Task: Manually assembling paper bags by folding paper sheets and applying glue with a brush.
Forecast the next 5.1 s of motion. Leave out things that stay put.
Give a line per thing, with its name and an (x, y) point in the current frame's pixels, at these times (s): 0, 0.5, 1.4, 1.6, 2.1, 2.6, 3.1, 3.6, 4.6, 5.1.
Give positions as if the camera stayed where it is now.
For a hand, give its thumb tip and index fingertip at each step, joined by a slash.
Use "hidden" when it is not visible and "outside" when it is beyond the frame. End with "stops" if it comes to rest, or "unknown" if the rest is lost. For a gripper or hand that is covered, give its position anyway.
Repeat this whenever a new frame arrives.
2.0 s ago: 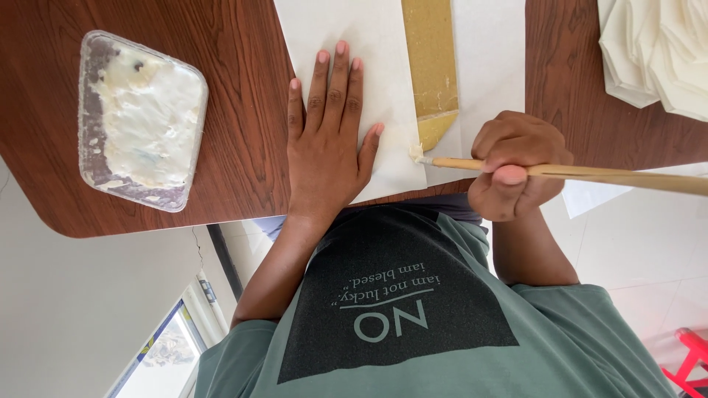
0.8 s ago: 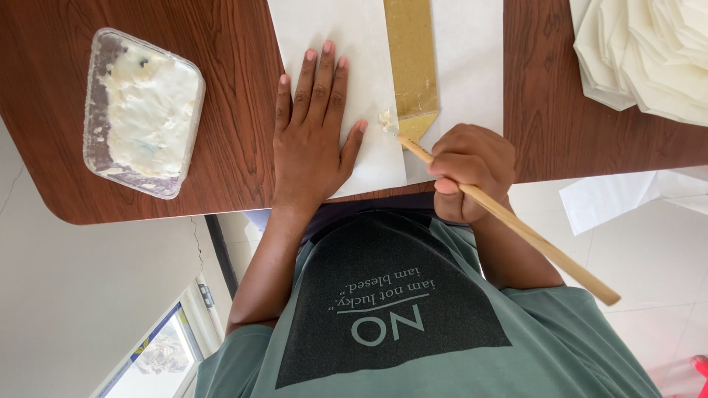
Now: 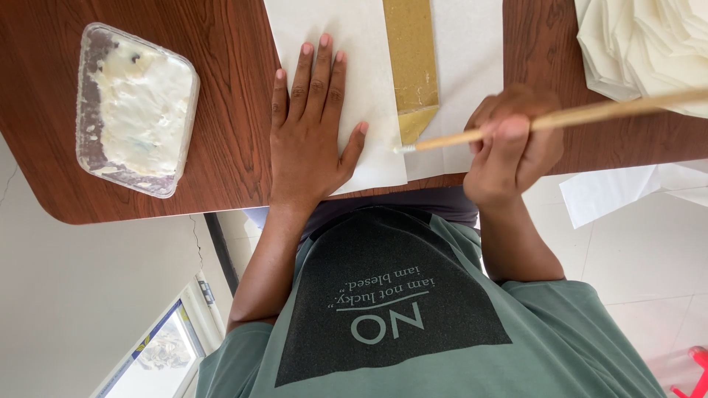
wooden glue brush: (548, 121) (511, 243) (547, 222) (517, 233) (522, 232) (549, 251) (540, 243) (527, 226) (506, 172) (241, 169)
left hand: (365, 118)/(341, 54) (367, 119)/(343, 55) (374, 120)/(344, 54) (374, 118)/(344, 53) (373, 121)/(343, 54) (372, 118)/(340, 53) (370, 118)/(339, 53) (369, 119)/(339, 55) (301, 180)/(279, 124) (174, 218)/(180, 221)
right hand: (516, 119)/(496, 125) (462, 218)/(448, 195) (493, 200)/(474, 184) (458, 207)/(448, 191) (463, 203)/(449, 187) (526, 244)/(495, 216) (474, 228)/(456, 213) (463, 217)/(447, 200) (481, 173)/(486, 167) (278, 118)/(285, 119)

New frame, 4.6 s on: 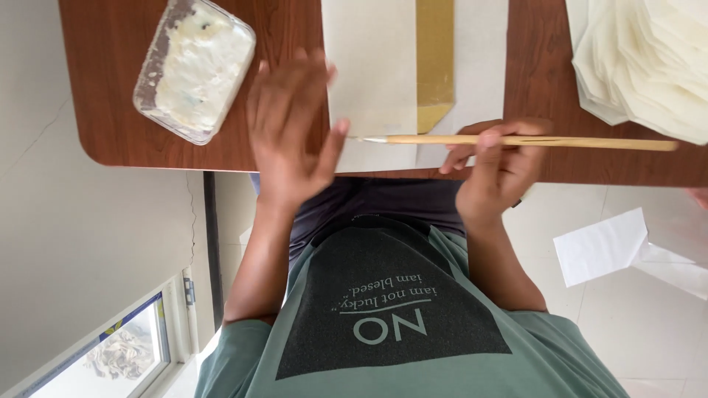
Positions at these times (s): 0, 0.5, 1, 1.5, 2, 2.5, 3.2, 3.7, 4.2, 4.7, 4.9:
wooden glue brush: (514, 140) (286, 121) (202, 63) (195, 65) stops
white paper bag sheet: (409, 72) (409, 72) (409, 72) (409, 72) (408, 69) (406, 74) (398, 79) (397, 74) (393, 70) stops
left hand: (342, 120)/(333, 71) (215, 153)/(221, 156) (141, 83)/(145, 82) (186, 76)/(166, 45) (379, 79)/(382, 17) (398, 49)/outside (390, 41)/outside (390, 36)/outside (394, 58)/outside (398, 54)/outside (398, 54)/outside
right hand: (495, 132)/(498, 137) (329, 75)/(331, 83) (261, 8)/(270, 9) outside (474, 30)/(496, 8) (477, 19)/(492, 50) (445, 7)/(461, 31) (417, 6)/(429, 23) (418, 5)/(427, 21) (413, 8)/(423, 17) (410, 7)/(422, 19)

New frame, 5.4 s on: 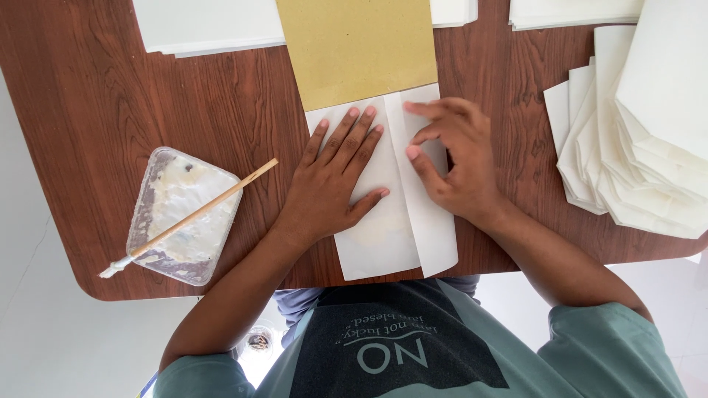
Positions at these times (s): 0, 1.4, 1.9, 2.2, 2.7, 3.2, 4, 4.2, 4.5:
white paper bag sheet: (386, 186) (386, 202) (383, 202) (384, 201) (384, 200) (384, 200) (383, 200) (384, 201) (385, 207)
left hand: (389, 187)/(380, 126) (378, 162)/(381, 120) stops
right hand: (407, 146)/(414, 146) (402, 168)/(409, 175) (403, 168)/(410, 175) (403, 166)/(409, 173) (414, 160)/(422, 172) (403, 163)/(407, 171) (395, 170)/(403, 178) (387, 177)/(399, 180) (420, 183)/(418, 160)

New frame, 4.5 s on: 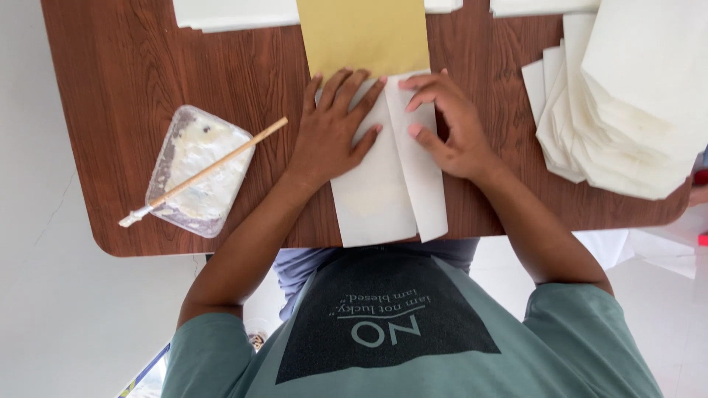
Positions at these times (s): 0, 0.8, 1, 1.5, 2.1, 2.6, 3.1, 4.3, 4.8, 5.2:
white paper bag sheet: (382, 160) (387, 160) (385, 155) (383, 160) (379, 156) (382, 159) (374, 173) (371, 166) (369, 169) (365, 152)
left hand: (380, 124)/(381, 79) (400, 197)/(390, 147) (399, 196)/(390, 146) (385, 153)/(391, 124) (373, 113)/(382, 91) (377, 133)/(381, 102) (376, 255)/(373, 212) (339, 219)/(361, 192) (353, 215)/(361, 193) (366, 169)/(354, 174)
right hand: (411, 125)/(410, 111) (419, 219)/(420, 229) (415, 219)/(418, 231) (424, 226)/(420, 211) (392, 238)/(392, 172) (433, 237)/(427, 219) (442, 199)/(434, 200) (420, 208)/(419, 196) (407, 192)/(414, 196) (386, 184)/(400, 182)

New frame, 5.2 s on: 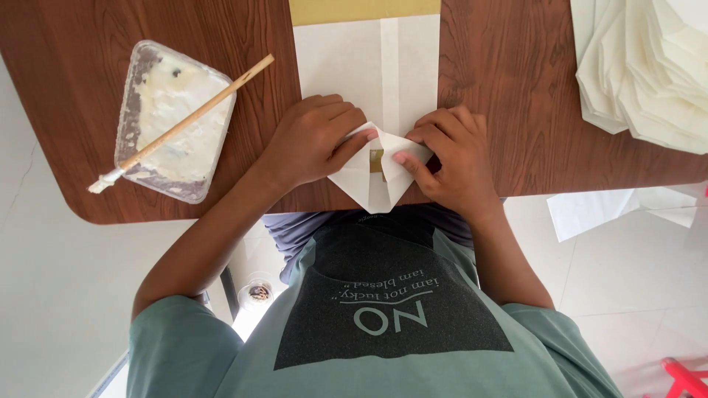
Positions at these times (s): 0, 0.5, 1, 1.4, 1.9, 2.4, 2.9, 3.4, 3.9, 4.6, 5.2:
white paper bag sheet: (371, 108) (367, 100) (368, 99) (367, 100) (364, 99) (362, 93) (365, 95) (364, 103) stops
left hand: (373, 129)/(358, 135) (370, 142)/(372, 120) (383, 124)/(381, 122) (379, 106)/(372, 117) (358, 108)/(348, 118) (357, 90)/(351, 98) (357, 87)/(353, 92) (346, 136)/(333, 126) (333, 132)/(328, 135) (338, 124)/(338, 126) (334, 128)/(335, 140)
right hand: (396, 146)/(411, 144) (394, 134)/(410, 136) (393, 123)/(402, 128) (394, 125)/(406, 131) (379, 103)/(391, 117) (370, 93)/(380, 104) (371, 88)/(380, 96) (396, 129)/(409, 125) (402, 125)/(407, 126) (401, 121)/(397, 115) (378, 133)/(380, 138)

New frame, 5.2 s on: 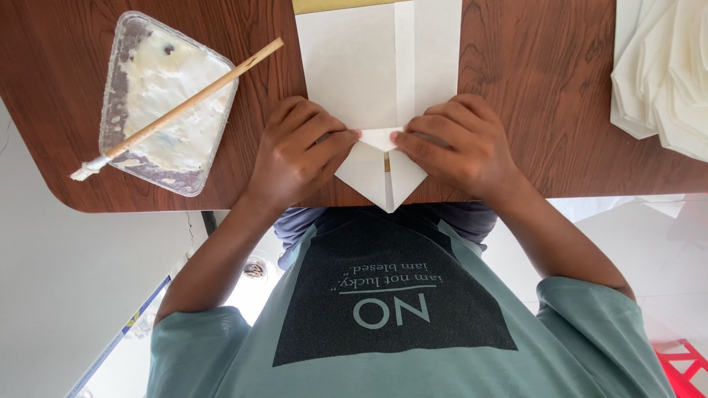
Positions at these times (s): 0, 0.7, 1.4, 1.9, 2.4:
left hand: (351, 126)/(351, 140) (343, 134)/(350, 141) (350, 173)/(377, 160) (344, 170)/(377, 161) (358, 201)/(363, 193)
right hand: (399, 135)/(401, 140) (389, 161)/(388, 162) (389, 191)/(383, 166) (394, 194)/(385, 173) (403, 201)/(403, 196)

